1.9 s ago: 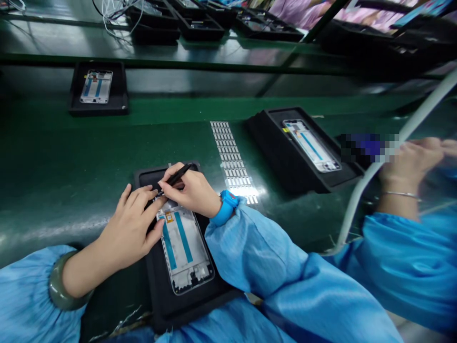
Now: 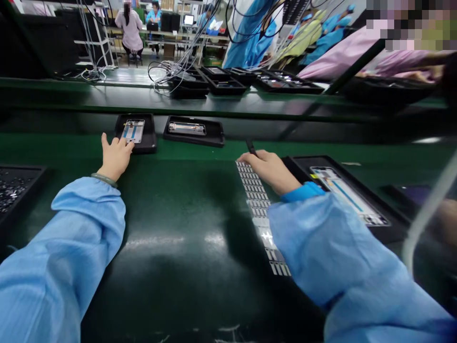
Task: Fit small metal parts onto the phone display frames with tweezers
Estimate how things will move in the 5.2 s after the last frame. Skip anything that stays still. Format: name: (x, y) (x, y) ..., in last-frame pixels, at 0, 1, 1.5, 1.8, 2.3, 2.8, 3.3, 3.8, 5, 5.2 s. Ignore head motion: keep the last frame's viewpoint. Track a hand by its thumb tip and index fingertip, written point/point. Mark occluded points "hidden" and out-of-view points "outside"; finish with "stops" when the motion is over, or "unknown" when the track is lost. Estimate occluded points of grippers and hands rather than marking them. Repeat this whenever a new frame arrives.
black tweezers: (251, 149) (320, 243) (309, 255) (307, 253) (296, 251) (295, 253) (294, 250) (296, 250) (277, 161) (268, 149)
black tray with phone display frame: (135, 132) (204, 250) (230, 280) stops
left hand: (130, 151)/(134, 150) (217, 305)/(219, 292) (275, 314)/(273, 274) (282, 296)/(275, 268) (274, 292)/(271, 270) (271, 292)/(272, 274) (272, 292)/(269, 273) (271, 290)/(270, 273) (292, 262)/(279, 237) (292, 255)/(275, 221)
right hand: (244, 154)/(242, 164) (296, 235)/(304, 235) (289, 248)/(296, 250) (286, 246)/(290, 248) (275, 246)/(283, 249) (272, 248)/(279, 248) (273, 243)/(279, 244) (275, 246)/(281, 246) (258, 155)/(257, 156) (248, 153)/(248, 151)

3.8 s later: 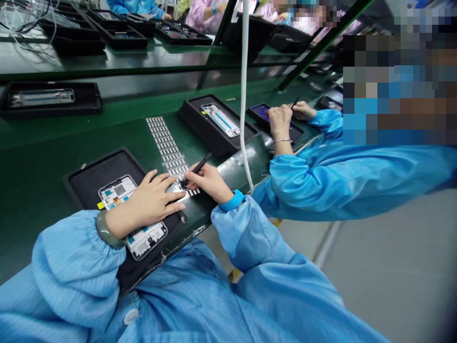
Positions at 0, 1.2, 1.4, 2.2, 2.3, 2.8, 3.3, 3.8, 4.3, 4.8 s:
black tweezers: (196, 170) (150, 94) (147, 87) (147, 82) (152, 105) (151, 167) (142, 159) (127, 171) (126, 174) (126, 175)
black tray with phone display frame: (124, 210) (124, 210) (124, 210) (124, 210) (124, 210) (124, 210) (133, 217) (126, 218) stops
small metal part: hidden (119, 110) (117, 109) (109, 104) (111, 129) (121, 188) (116, 182) (103, 191) stops
left hand: (183, 205)/(186, 194) (182, 177)/(177, 165) (178, 171)/(164, 151) (127, 150)/(129, 143) (117, 157)/(123, 154) (125, 191)/(125, 207) (121, 216)/(99, 182) (112, 215)/(105, 197) (111, 214)/(106, 208) (111, 214)/(109, 204)
right hand: (183, 173)/(189, 172) (127, 90)/(134, 95) (130, 95)/(132, 94) (119, 79)/(129, 84) (123, 105)/(133, 108) (122, 186)/(128, 176) (121, 168)/(130, 161) (106, 181)/(119, 176) (106, 187)/(118, 181) (106, 187)/(117, 182)

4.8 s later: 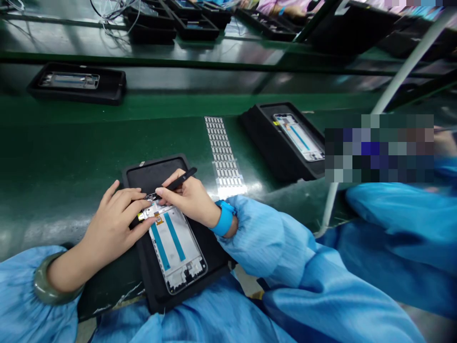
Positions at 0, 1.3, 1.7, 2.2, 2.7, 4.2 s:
black tweezers: (176, 182) (171, 178) (169, 180) (165, 181) (169, 180) (155, 176)
left hand: (151, 218)/(150, 206) (152, 218)/(154, 201) (153, 217)/(154, 202) (154, 218)/(154, 202) (157, 226)/(155, 202) (157, 225)/(156, 200)
right hand: (155, 191)/(165, 187) (156, 186)/(156, 183) (157, 186)/(157, 184) (156, 188)/(154, 185) (155, 187)/(156, 184) (149, 186)/(147, 182)

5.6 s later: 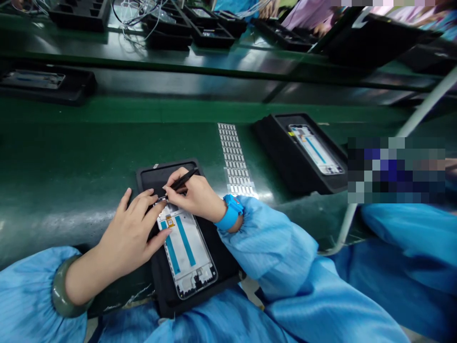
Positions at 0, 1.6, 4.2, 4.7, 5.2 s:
black tweezers: (180, 182) (190, 158) (246, 167) (204, 229) (253, 229)
black tray with phone display frame: (186, 239) (190, 219) (100, 79) stops
black tray with phone display frame: (314, 149) (314, 149) (207, 184) (182, 201) (168, 227)
right hand: (167, 189)/(167, 187) (192, 164)/(188, 157) (245, 173)/(249, 176) (201, 243)/(210, 232) (248, 230)/(234, 227)

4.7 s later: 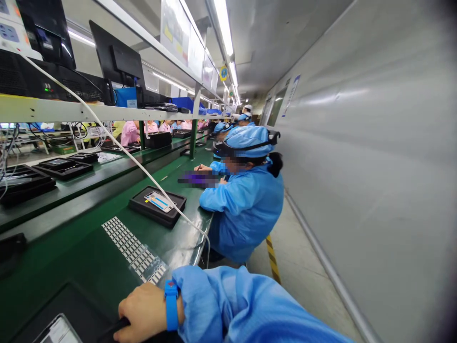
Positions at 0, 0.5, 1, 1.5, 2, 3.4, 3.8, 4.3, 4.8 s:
black tweezers: (114, 329) (142, 281) (159, 240) (159, 249) (161, 246) hidden (170, 242) (160, 249) (153, 255)
black tray with phone display frame: (61, 326) outside outside outside stops
right hand: outside/(126, 324) (136, 287)/(133, 294) (147, 248)/(152, 246) (146, 256)/(153, 251) (146, 256)/(152, 253) unknown

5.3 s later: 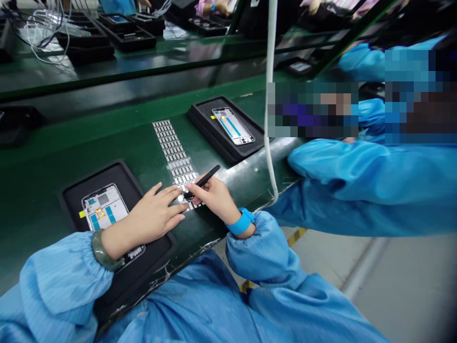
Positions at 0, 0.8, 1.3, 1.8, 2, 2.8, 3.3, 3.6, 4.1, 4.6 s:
black tweezers: (203, 181) (202, 179) (202, 180) (174, 180) (151, 176) (110, 177) (111, 176) (111, 177) (108, 178) (111, 169)
black tray with phone display frame: (114, 229) (114, 229) (114, 229) (114, 229) (114, 229) (130, 236) stops
small metal part: hidden hidden (184, 192) (151, 196) (129, 200) (95, 199) (96, 200) (97, 200) (97, 200) hidden
left hand: (184, 216)/(189, 207) (184, 216)/(190, 207) (185, 216)/(190, 207) (155, 203)/(155, 206) (136, 208)/(131, 219) (103, 224)/(101, 210) (101, 225)/(100, 210) (101, 225)/(101, 210) (102, 223)/(107, 204) (102, 222)/(108, 203)
right hand: (186, 186)/(194, 185) (186, 184)/(193, 185) (188, 181)/(195, 180) (160, 178)/(167, 177) (127, 192)/(138, 184) (91, 188)/(106, 181) (93, 190)/(106, 182) (96, 189)/(105, 182) (97, 189)/(103, 185) (92, 179)/(102, 171)

